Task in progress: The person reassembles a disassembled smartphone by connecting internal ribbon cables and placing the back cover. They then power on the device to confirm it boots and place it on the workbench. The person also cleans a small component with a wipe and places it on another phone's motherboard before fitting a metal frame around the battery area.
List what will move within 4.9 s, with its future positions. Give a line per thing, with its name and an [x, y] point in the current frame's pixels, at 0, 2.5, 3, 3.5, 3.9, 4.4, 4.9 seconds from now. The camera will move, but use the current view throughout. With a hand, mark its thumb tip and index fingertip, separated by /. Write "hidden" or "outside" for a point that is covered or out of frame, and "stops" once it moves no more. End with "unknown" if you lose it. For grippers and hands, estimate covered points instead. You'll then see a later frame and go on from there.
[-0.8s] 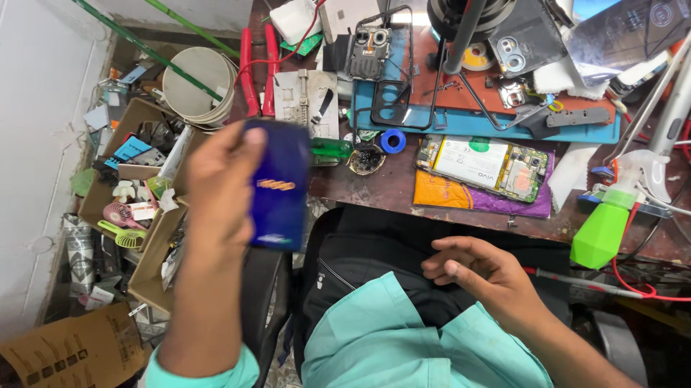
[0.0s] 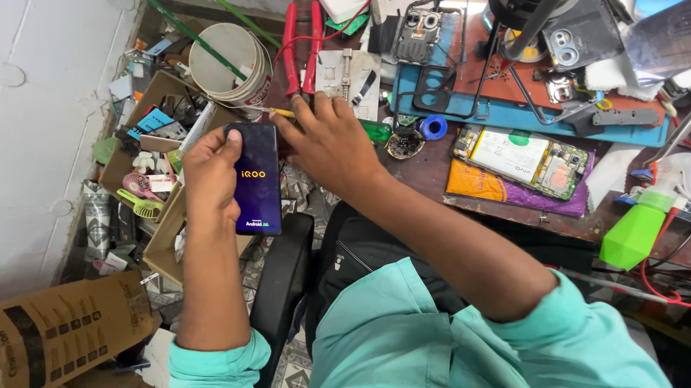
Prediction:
dark blue iQOO smartphone: [254, 179] [290, 117] [289, 121] [296, 118] stops
opened vivo phone with exposed battery: [520, 161] [520, 161] [520, 161] [520, 161] [507, 165] [504, 171] [506, 173]
green-handled screwdriver with yellow shaft: [351, 125] hidden [359, 63] stops
beige metal circuit board holder: [348, 82] hidden [381, 49] stops
left hand: [242, 113]/[250, 109] [287, 3]/[291, 14] [280, 25]/[281, 37] [481, 190]/[493, 173] [494, 199]/[497, 167] [504, 203]/[499, 175] [500, 208]/[496, 180]

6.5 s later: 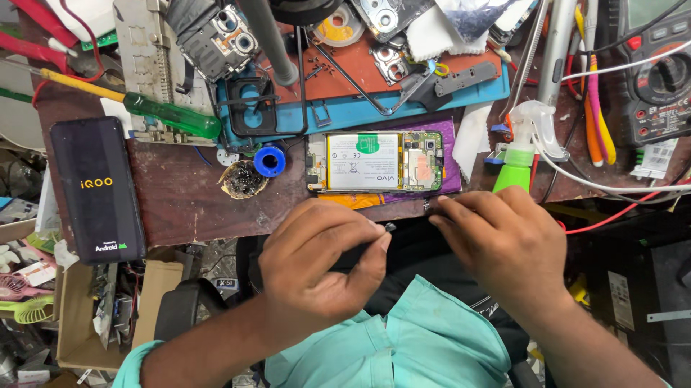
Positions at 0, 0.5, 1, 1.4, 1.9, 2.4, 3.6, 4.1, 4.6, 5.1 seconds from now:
white cleaning wipe: [472, 138] [472, 138] [472, 138] [472, 138] [472, 138] [472, 138] [472, 134] [419, 238] [402, 252] [406, 242]
tiny black camera module: [389, 227] [394, 211] [423, 237] [441, 273] [444, 285] [448, 288] [414, 247] [411, 270] [409, 284] hidden
tiny dark phone component: [428, 206] [441, 221] [455, 236] hidden hidden hidden hidden hidden hidden hidden
left hand: [384, 235]/[374, 231] [385, 220]/[384, 214] [410, 250]/[410, 243] [431, 288]/[420, 272] [434, 301]/[427, 285] [439, 310]/[433, 291] [408, 255]/[397, 246] [390, 266]/[398, 267] [402, 275]/[397, 274] [387, 269]/[394, 268]
right hand: [436, 219]/[444, 202] [442, 209]/[455, 202] [478, 240]/[462, 234] [447, 290]/[464, 276] [441, 300]/[455, 287] [440, 296]/[452, 284] [456, 164]/[466, 158] [450, 268]/[449, 252] [402, 288]/[416, 269] [402, 281]/[415, 267]

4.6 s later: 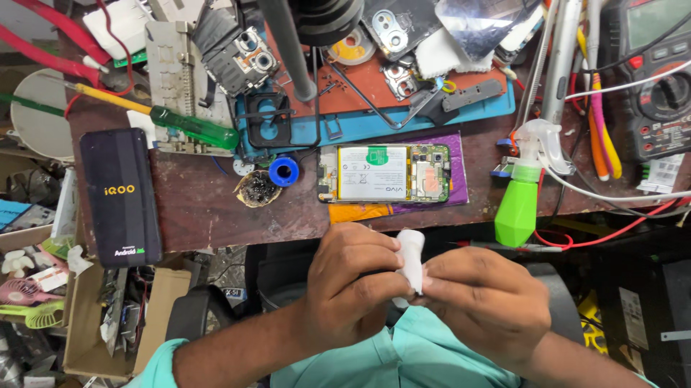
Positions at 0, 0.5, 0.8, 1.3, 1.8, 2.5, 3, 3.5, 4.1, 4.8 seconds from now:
white cleaning wipe: [410, 262] [415, 252] [412, 252] [412, 257] [488, 278] [443, 323] [417, 319] [406, 311] [414, 299] [433, 292]
tiny black camera module: [417, 294] hidden hidden hidden [415, 360] [426, 369] hidden hidden hidden outside
left hand: [410, 285]/[405, 283] [395, 279]/[402, 277] [400, 281]/[405, 280] [412, 295]/[408, 289] [383, 342]/[400, 351] [380, 347]/[388, 352] [397, 333]/[420, 355] [399, 324]/[420, 346] [402, 315]/[420, 335] [358, 362]/[361, 358]
right hand: [409, 298]/[424, 279] [410, 291]/[423, 277] [410, 294]/[423, 276] [422, 294]/[434, 285] [524, 277]/[520, 284] [466, 346]/[464, 324] [446, 366]/[444, 333] [446, 363]/[444, 333] [442, 343]/[444, 315] [450, 326]/[457, 304]

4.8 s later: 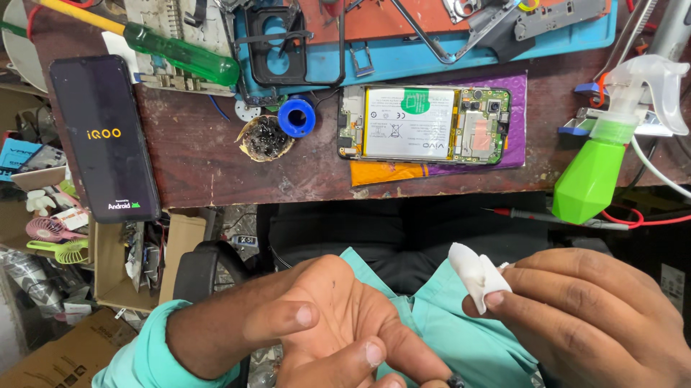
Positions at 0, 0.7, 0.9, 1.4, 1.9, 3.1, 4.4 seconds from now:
white cleaning wipe: [478, 276] [476, 309] [463, 326] [466, 325] [484, 299] [454, 296] [574, 46]
tiny black camera module: [457, 382] [465, 363] [466, 359] [468, 344] [469, 328] [465, 326] [452, 213]
left hand: [375, 333]/[380, 332] [451, 358]/[434, 344] [443, 343]/[449, 343] [464, 341]/[464, 339] [467, 339]/[455, 320] [445, 308]/[451, 311] [440, 217]/[439, 216]
right hand: [485, 306]/[501, 286] [481, 334]/[492, 307] [486, 371]/[476, 334] [481, 354]/[481, 334] [512, 311]/[497, 292] [470, 328]/[474, 303] [457, 224]/[470, 206]

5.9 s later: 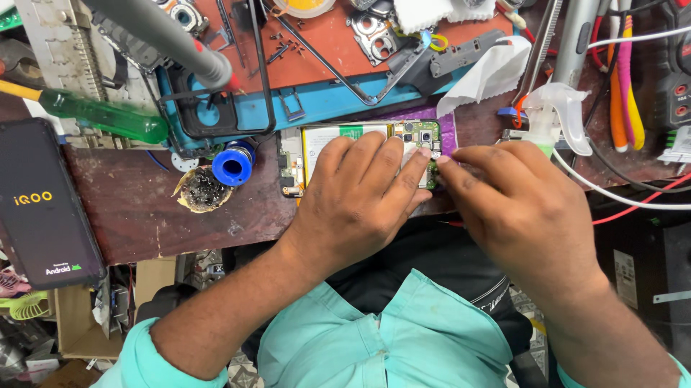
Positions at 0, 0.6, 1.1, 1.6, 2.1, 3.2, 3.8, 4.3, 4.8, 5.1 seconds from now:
white square cloth with serrated edge: [426, 11] [426, 11] [426, 11] [426, 11] [426, 11] [426, 11] [426, 11] [426, 11] outside hidden
left hand: [425, 196]/[422, 148] [424, 197]/[419, 153] [424, 196]/[421, 145] [422, 197]/[424, 150] [420, 192]/[420, 156] [421, 193]/[422, 151] [416, 195]/[410, 165] [394, 175]/[406, 149] [400, 185]/[415, 162] [404, 187]/[414, 163]
right hand: [459, 194]/[445, 164] [453, 184]/[443, 156] [451, 176]/[440, 150] [455, 186]/[435, 156] [453, 184]/[436, 158] [442, 183]/[435, 158] [455, 171]/[442, 154] [407, 70]/[404, 25] [411, 25]/outside outside

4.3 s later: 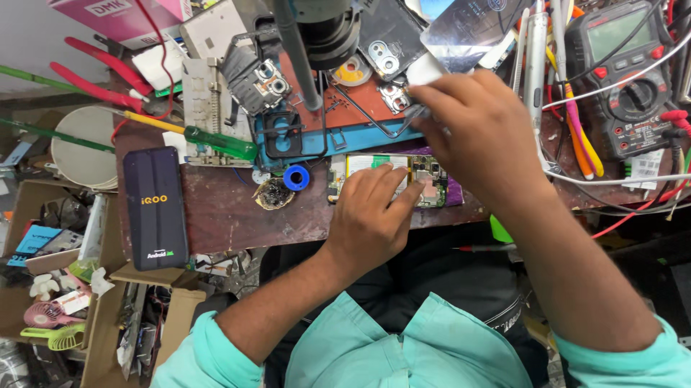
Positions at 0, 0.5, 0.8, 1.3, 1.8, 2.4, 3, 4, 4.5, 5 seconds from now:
black motherboard cover plate: hidden hidden hidden hidden hidden [413, 105] [404, 96] [432, 172] [436, 194] [423, 207]
thin black phone rim frame: [387, 110] [387, 110] [387, 110] [388, 92] [386, 90] [397, 94] [378, 85] [389, 74] [389, 82] [389, 82]
dark grey phone back cover: [391, 41] [391, 41] [394, 32] [404, 24] [401, 25] [397, 42] stops
left hand: [411, 201]/[420, 179] [416, 210]/[428, 189] [419, 212]/[426, 191] [424, 212]/[428, 193] [425, 211]/[427, 192] [427, 201]/[425, 152] [420, 196]/[398, 134] [413, 189]/[387, 136] [420, 213]/[406, 171] [408, 210]/[407, 199]
right hand: [418, 123]/[415, 94] [421, 96]/[437, 74] [406, 76]/[419, 66] [430, 81]/[430, 74] [413, 85]/[431, 74] [447, 95]/[439, 66] [423, 129]/[417, 82] [468, 176]/[462, 161] [480, 192]/[474, 182] [459, 224]/[456, 193]

